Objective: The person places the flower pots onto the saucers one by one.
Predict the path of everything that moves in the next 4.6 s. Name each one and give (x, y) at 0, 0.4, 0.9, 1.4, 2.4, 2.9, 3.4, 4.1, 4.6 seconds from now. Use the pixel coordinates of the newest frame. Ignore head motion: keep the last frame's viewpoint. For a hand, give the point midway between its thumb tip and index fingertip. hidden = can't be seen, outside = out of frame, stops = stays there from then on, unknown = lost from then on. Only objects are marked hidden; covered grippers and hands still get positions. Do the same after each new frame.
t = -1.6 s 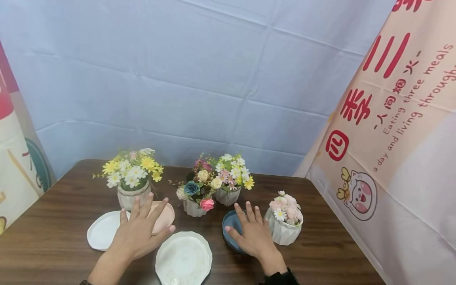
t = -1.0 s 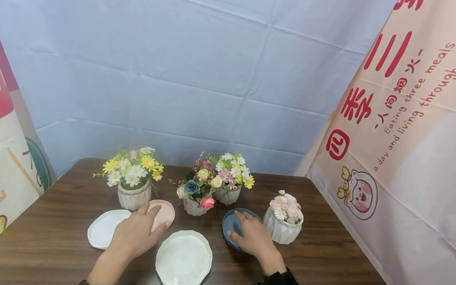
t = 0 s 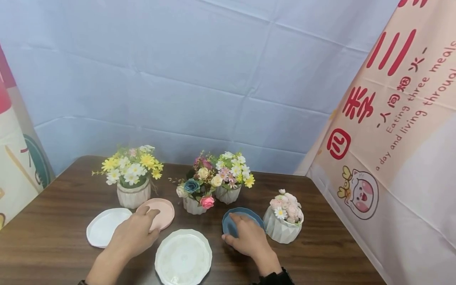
left hand: (163, 220) (160, 217) (145, 215) (122, 214) (103, 218) (98, 222) unknown
right hand: (231, 224) (225, 225) (215, 224) (209, 224) (190, 222) (175, 214) (166, 208) (158, 196) (156, 189)

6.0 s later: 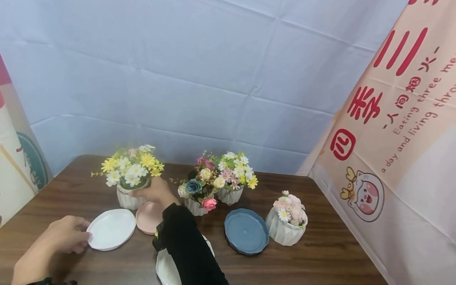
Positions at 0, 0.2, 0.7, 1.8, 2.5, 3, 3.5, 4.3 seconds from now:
small white saucer: (111, 230) (111, 229) (111, 229) (84, 240) (74, 245) (68, 248) stops
left hand: (96, 232) (96, 233) (96, 232) (66, 240) unknown
right hand: (143, 190) (143, 189) (142, 188) (142, 190) (141, 191) (140, 190) (139, 193) (133, 194)

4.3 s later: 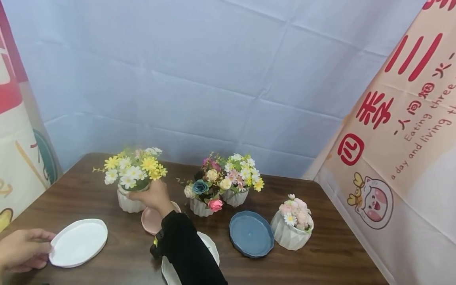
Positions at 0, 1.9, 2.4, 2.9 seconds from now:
large white pot of yellow and white daisies: (134, 181) (74, 209) (69, 219) (70, 219)
right hand: (140, 193) (91, 214) (84, 222) (88, 221)

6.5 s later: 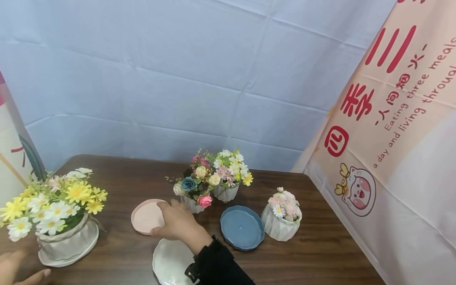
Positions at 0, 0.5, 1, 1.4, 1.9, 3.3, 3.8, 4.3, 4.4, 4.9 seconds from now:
right hand: (159, 217) (173, 217) (181, 217) (187, 220) (200, 218) (215, 202) (210, 199) (206, 195) (206, 194) (205, 190)

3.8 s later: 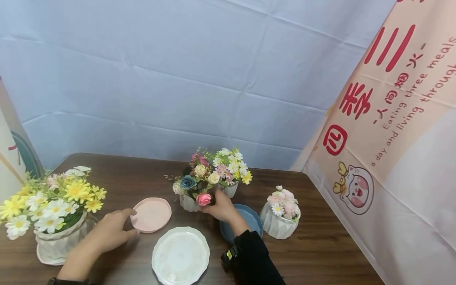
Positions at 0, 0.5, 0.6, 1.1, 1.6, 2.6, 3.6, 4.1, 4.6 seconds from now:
pink saucer: (151, 215) (151, 215) (151, 214) (151, 215) (150, 216) (148, 216) (135, 214) (135, 215) hidden
left hand: (144, 221) (143, 221) (142, 220) (141, 220) (136, 223) (135, 218) (121, 221) (121, 222) unknown
right hand: (209, 198) (206, 194) (205, 192) (204, 188) (206, 192) (205, 190) (205, 189) (204, 190) (200, 189)

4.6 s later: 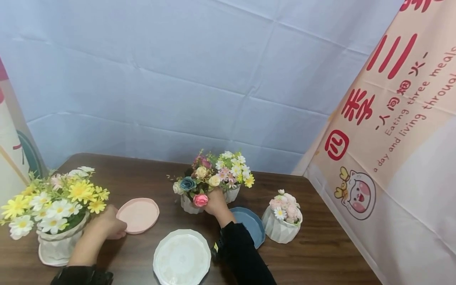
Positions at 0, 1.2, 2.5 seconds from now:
white pot of multicolored roses: (194, 188) (193, 183) (170, 187)
right hand: (202, 191) (205, 190) (181, 191)

